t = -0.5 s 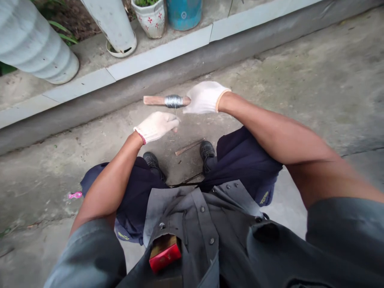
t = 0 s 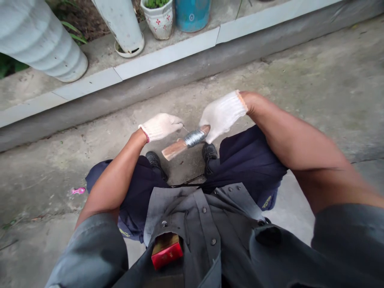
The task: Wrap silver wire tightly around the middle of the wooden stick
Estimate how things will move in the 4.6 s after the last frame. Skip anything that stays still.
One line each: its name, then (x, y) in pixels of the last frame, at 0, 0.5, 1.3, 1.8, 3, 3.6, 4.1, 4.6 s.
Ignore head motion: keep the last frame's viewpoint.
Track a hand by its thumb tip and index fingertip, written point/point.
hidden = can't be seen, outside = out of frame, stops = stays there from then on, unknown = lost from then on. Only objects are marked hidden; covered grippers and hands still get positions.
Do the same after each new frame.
wooden stick with thick silver wire coil: (194, 106) (199, 109) (202, 103) (205, 99) (195, 139) (187, 89) (197, 136) (197, 105)

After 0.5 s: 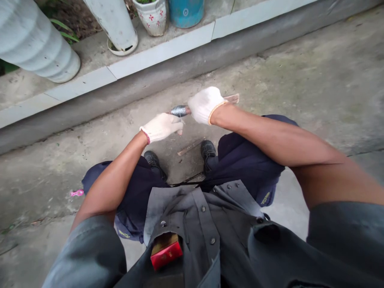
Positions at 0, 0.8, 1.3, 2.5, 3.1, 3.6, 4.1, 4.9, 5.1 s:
wooden stick with thick silver wire coil: (195, 107) (199, 101) (201, 97) (192, 138) (183, 88) (194, 135) (193, 103) (191, 133) (194, 106)
left hand: (182, 126)/(181, 135) (178, 123)/(175, 131) (174, 119)/(168, 129) (171, 119)/(168, 126) (175, 118)/(171, 129) unknown

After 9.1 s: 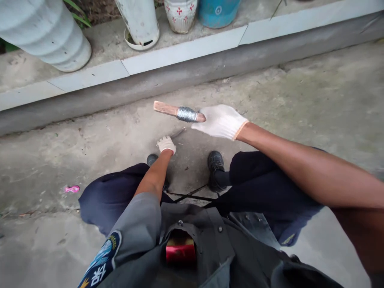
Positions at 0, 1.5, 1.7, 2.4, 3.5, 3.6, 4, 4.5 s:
wooden stick with thick silver wire coil: (197, 117) hidden (191, 125) hidden hidden (196, 168) stops
flat brown wooden stick: (173, 137) (185, 174) (184, 170) (180, 142) (181, 140) (182, 139) (182, 138) (188, 138)
left hand: (178, 146)/(170, 139) (192, 181)/(184, 178) (197, 173)/(187, 175) (187, 152)/(181, 149) unknown

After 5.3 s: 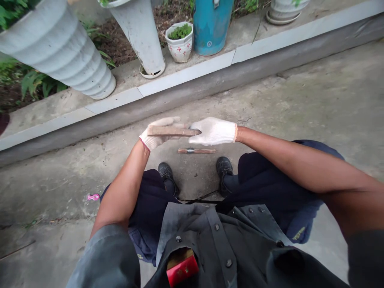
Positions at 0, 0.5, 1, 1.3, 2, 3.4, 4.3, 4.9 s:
flat brown wooden stick: (191, 132) (210, 112) (207, 131) (206, 113) (204, 124) (213, 109) (213, 101) (202, 99)
left hand: (174, 119)/(184, 120) (190, 137)/(192, 138) (188, 134)/(189, 137) (195, 138)/(195, 143) (189, 127)/(189, 131) (188, 128)/(181, 137) (188, 126)/(182, 137) (190, 125)/(185, 136)
right hand: (190, 141)/(196, 140) (212, 121)/(209, 118) (214, 135)/(211, 135) (205, 121)/(209, 118) (210, 130)/(211, 128) (211, 112)/(211, 112) (209, 107)/(209, 105) (202, 109)/(204, 107)

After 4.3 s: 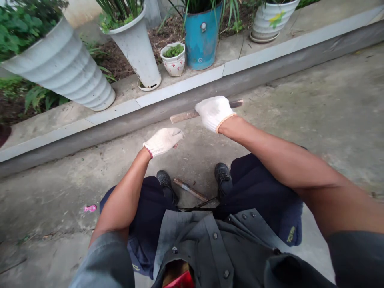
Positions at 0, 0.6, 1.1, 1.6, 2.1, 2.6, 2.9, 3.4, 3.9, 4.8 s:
flat brown wooden stick: (205, 111) (194, 110) (206, 128) (198, 102) (205, 135) (201, 111) (215, 115) (198, 105) (211, 128) (213, 117)
left hand: (182, 135)/(177, 145) (184, 134)/(180, 144) (182, 133)/(180, 141) (186, 134)/(186, 141) (181, 132)/(182, 139) (187, 138)/(186, 145) (185, 138)/(185, 144) (186, 134)/(186, 143) (186, 139)/(181, 148) (188, 136)/(189, 142)
right hand: (202, 117)/(202, 115) (195, 119)/(197, 117) (208, 131)/(206, 132) (200, 109)/(200, 107) (213, 137)/(209, 139) (203, 118)/(202, 116) (212, 122)/(212, 123) (198, 116)/(202, 114) (212, 133)/(210, 133) (209, 125)/(209, 125)

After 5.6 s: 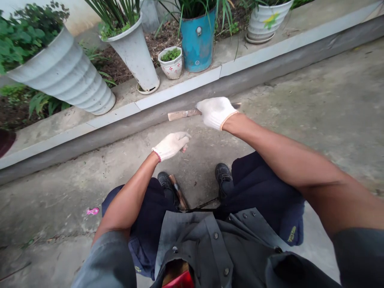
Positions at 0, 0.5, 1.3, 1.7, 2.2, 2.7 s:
flat brown wooden stick: (202, 111) (200, 136) (213, 115) (200, 131) (199, 107) (205, 122)
left hand: (188, 139)/(191, 142) (183, 135)/(180, 144) (189, 138)/(189, 146) (182, 134)/(182, 140) (188, 129)/(190, 134) (183, 130)/(181, 137)
right hand: (202, 118)/(201, 115) (210, 137)/(208, 139) (208, 121)/(208, 122) (206, 134)/(206, 135) (197, 108)/(197, 107) (203, 125)/(203, 127)

